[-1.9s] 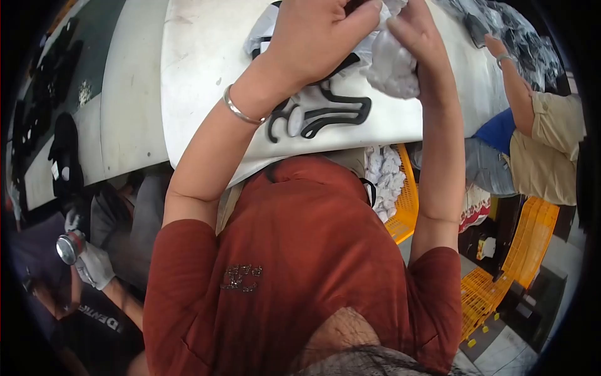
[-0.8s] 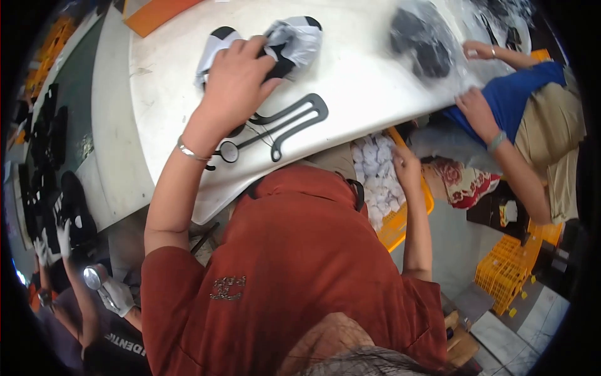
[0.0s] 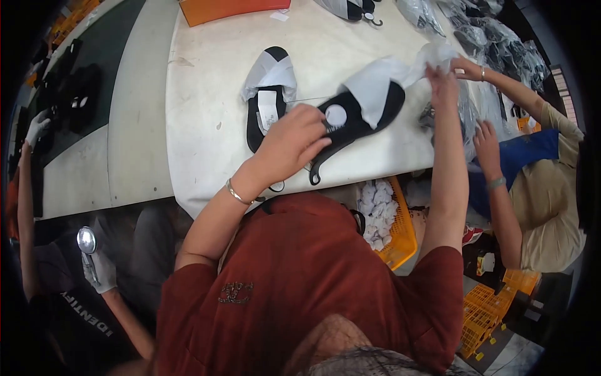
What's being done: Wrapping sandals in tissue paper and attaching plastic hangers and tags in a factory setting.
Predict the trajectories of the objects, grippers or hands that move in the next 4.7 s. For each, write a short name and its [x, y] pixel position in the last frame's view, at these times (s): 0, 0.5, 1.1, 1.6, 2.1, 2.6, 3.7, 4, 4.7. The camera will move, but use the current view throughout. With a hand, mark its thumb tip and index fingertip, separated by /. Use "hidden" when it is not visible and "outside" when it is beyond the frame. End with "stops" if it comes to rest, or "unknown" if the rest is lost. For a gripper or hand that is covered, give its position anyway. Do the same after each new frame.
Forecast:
black loafer with round sticker: [355, 111] [319, 119] [319, 119] [319, 119] [319, 119] [319, 119] [257, 99] [144, 116] [105, 145]
black loafer with white tag: [269, 97] [242, 98] [251, 98] [275, 102] [294, 66] [279, 70] [219, 90] [112, 136] [88, 160]
black plastic shoe hanger: [315, 171] [315, 171] [315, 171] [315, 171] [315, 171] [315, 171] [256, 163] [188, 165] [132, 168]
white tissue sheet: [387, 80] [334, 53] [306, 55] outside [485, 13] [388, 1] [458, 52] stops
white tissue sheet: [269, 73] [269, 73] [260, 85] [319, 35] [359, 20] [332, 27] hidden hidden hidden
left hand: [313, 141]/[304, 134] [282, 135]/[274, 117] [253, 123]/[247, 121] [242, 130]/[236, 126] [304, 73]/[296, 50] [311, 97]/[313, 68] [222, 145]/[223, 128] [143, 170]/[131, 157] [322, 86]/[324, 81]
right hand: [409, 51]/[407, 48] [313, 51]/[289, 30] [309, 88]/[308, 80] [396, 10]/[393, 3] [490, 43]/[481, 16] [435, 56]/[432, 39] [281, 179]/[273, 151] [214, 161]/[199, 159] [308, 12]/[305, 4]

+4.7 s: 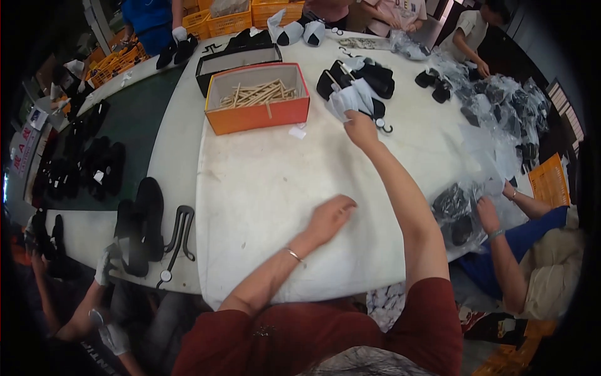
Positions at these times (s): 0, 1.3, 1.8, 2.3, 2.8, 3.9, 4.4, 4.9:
black loafer with round sticker: [362, 94] [343, 256] [339, 248] [327, 239] [329, 237] [313, 248] stops
black loafer with white tag: [336, 94] [308, 240] [311, 227] [289, 231] [289, 248] [281, 221] stops
black plastic shoe hanger: [372, 113] [328, 253] [308, 254] [308, 254] [308, 254] [308, 254] [308, 254] [302, 228]
white tissue sheet: [362, 94] [331, 229] stops
white tissue sheet: [342, 103] [289, 196] stops
wooden stick: hidden [340, 250] [340, 246] hidden hidden [276, 270] [278, 256] [274, 139]
wooden stick: hidden [305, 251] hidden hidden hidden [276, 238] [302, 262] [284, 148]
left hand: [349, 215]/[353, 209] [320, 288]/[331, 285] [303, 247]/[302, 239] [290, 267]/[284, 249] [286, 249]/[277, 244] [286, 274]/[278, 261] [281, 260]/[283, 239] [287, 127]/[289, 115]
right hand: [345, 125]/[343, 115] [357, 261]/[347, 249] [335, 269]/[343, 260] [329, 263]/[327, 246] [334, 262]/[331, 249] [289, 265]/[293, 261] [309, 253]/[292, 236] [336, 198]/[318, 167]

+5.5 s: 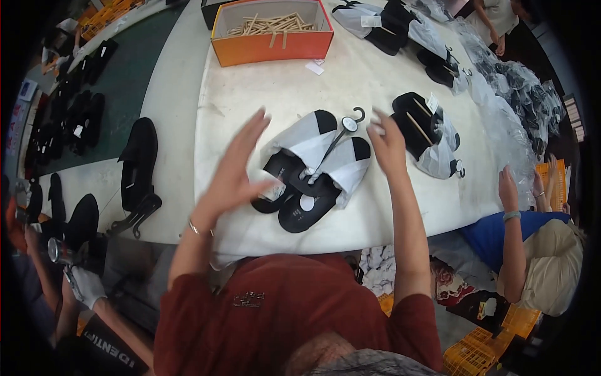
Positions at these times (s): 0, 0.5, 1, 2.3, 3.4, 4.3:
black loafer with round sticker: [324, 186] [324, 186] [324, 186] [324, 186] [341, 258] [335, 196]
black plastic shoe hanger: [324, 160] [314, 211] [325, 255] [350, 217] hidden hidden
white tissue sheet: [346, 169] [346, 169] [346, 169] [346, 169] [406, 181] [353, 98]
crumpled white paper wad: hidden [286, 166] [287, 156] [419, 299] hidden hidden
crumpled white paper wad: hidden [327, 204] [327, 204] [434, 298] hidden hidden
left hand: [279, 179]/[265, 120] [299, 223]/[262, 177] [280, 156]/[291, 128] [410, 277]/[425, 264] [288, 287]/[290, 290] [303, 227]/[286, 202]
right hand: [368, 130]/[372, 114] [329, 143]/[318, 135] [378, 248]/[371, 239] [341, 229]/[352, 212] [470, 115]/[469, 110] [330, 164]/[325, 150]

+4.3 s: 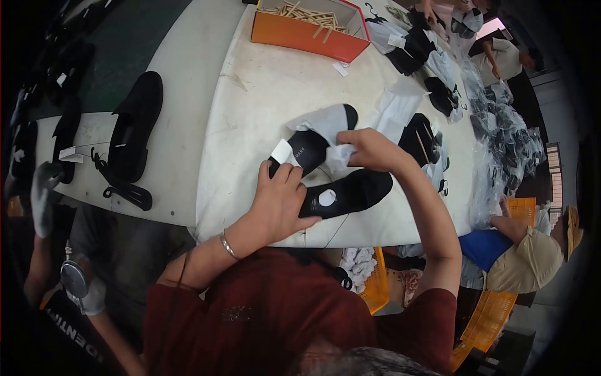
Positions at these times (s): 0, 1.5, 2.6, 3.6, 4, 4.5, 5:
black loafer with round sticker: [346, 194] [232, 137] [179, 117] stops
black loafer with white tag: [312, 143] [219, 86] [141, 98] stops
black plastic shoe hanger: hidden [289, 261] [244, 248] [181, 72] stops
white tissue sheet: [394, 108] [479, 168] [480, 160] hidden hidden hidden hidden
white tissue sheet: [327, 130] [474, 157] hidden hidden hidden hidden hidden
black loafer with round sticker: [418, 155] [418, 155] [390, 169] [355, 191] [360, 180] [375, 168] [362, 171]
black loafer with white tag: [425, 133] [425, 133] [385, 139] [321, 177] [331, 175] [338, 152] [333, 155]
black plastic shoe hanger: [439, 174] [439, 174] hidden [345, 154] [348, 143] [362, 140] [356, 141]
white tissue sheet: [429, 175] [429, 175] [414, 164] [367, 146] stops
white tissue sheet: [443, 157] [443, 157] [405, 134] [328, 131] stops
wooden stick: [422, 146] [422, 146] [422, 146] [422, 146] [422, 146] [422, 146] [352, 175]
left hand: [313, 219]/[299, 192] [199, 170]/[184, 157] [248, 240]/[255, 231] [302, 198]/[303, 161] [315, 240]/[337, 230] [340, 222]/[355, 219] [324, 191]/[329, 183]
right hand: [347, 162]/[344, 148] [466, 207]/[471, 196] [370, 143]/[375, 144] [348, 220]/[353, 207] [332, 185]/[335, 178] [356, 172]/[355, 159] [361, 195]/[357, 189]

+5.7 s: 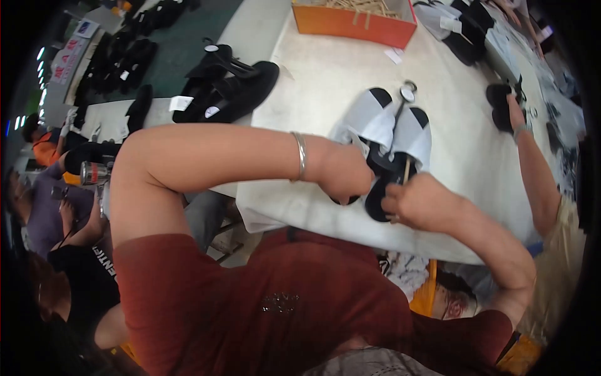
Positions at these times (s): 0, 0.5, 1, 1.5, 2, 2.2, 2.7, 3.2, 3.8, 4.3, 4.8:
black loafer with white tag: [362, 136] [362, 136] [362, 136] [373, 149] [380, 152] [355, 134] [349, 139] stops
black plastic shoe hanger: [393, 132] [393, 132] [393, 132] [398, 147] [397, 155] [362, 226] [381, 231] [365, 274] stops
wooden stick: [406, 174] [487, 88] hidden hidden hidden hidden hidden hidden hidden hidden hidden
crumpled white paper wad: hidden hidden hidden hidden hidden [340, 160] [356, 231] [328, 250] [315, 135] [442, 176] hidden
crumpled white paper wad: hidden hidden hidden hidden hidden [404, 173] [404, 173] [404, 170] [425, 123] [458, 192] hidden
left hand: [342, 200]/[345, 189] [361, 80]/[362, 68] [323, 22]/[330, 2] [370, 246]/[380, 241] [373, 235]/[398, 228] [366, 233]/[382, 226] [324, 161]/[329, 154] [332, 255]/[343, 239] [297, 98]/[324, 108] [422, 149]/[451, 104] [400, 227]/[400, 206]
right hand: [398, 222]/[398, 210] [420, 174]/[431, 158] [423, 53]/[419, 43] [397, 191]/[399, 183] [407, 186]/[404, 177] [382, 266]/[375, 248] [375, 283]/[364, 273] [414, 183]/[415, 169] [424, 138]/[429, 101] [433, 191]/[453, 163] [418, 281]/[423, 276]

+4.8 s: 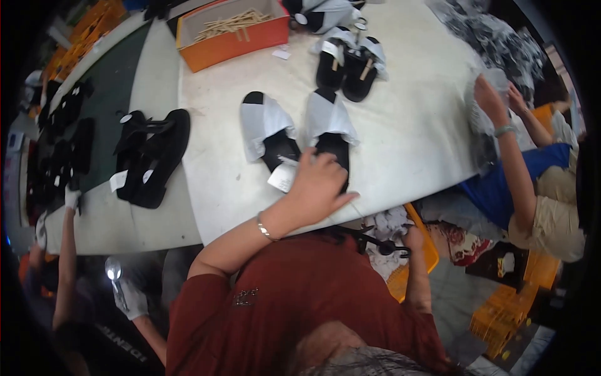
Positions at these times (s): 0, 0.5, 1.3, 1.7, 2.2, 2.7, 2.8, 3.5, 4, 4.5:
black loafer with round sticker: [329, 141] [326, 146] [313, 163] [308, 157] [341, 185] stops
black loafer with white tag: [270, 139] [270, 139] [270, 139] [270, 139] [270, 139] [270, 139] [272, 143] [299, 153] [232, 136] [334, 154]
white tissue sheet: [329, 118] [319, 119] [324, 132] [325, 140] [416, 73] [304, 125] [392, 90] [389, 80] [357, 69] [498, 36]
white tissue sheet: [264, 122] [264, 122] [264, 122] [264, 122] [264, 122] [264, 122] [258, 126] [328, 101] [291, 69] [467, 18]
left hand: [351, 193]/[342, 176] [338, 197]/[328, 193] [318, 218]/[304, 210] [313, 207]/[298, 203] [313, 224]/[313, 214] [312, 219]/[305, 186] [313, 220]/[306, 184] [292, 216]/[296, 204] [215, 208]/[218, 199] [319, 231]/[334, 195]
right hand: [404, 233]/[407, 227] [338, 134]/[329, 121] [366, 161]/[367, 141] [361, 163]/[368, 160] [497, 12]/[488, 7] [296, 99]/[271, 87] [293, 128]/[268, 122] [348, 74]/[359, 72] [347, 36]/[348, 31] [545, 63]/[548, 74]

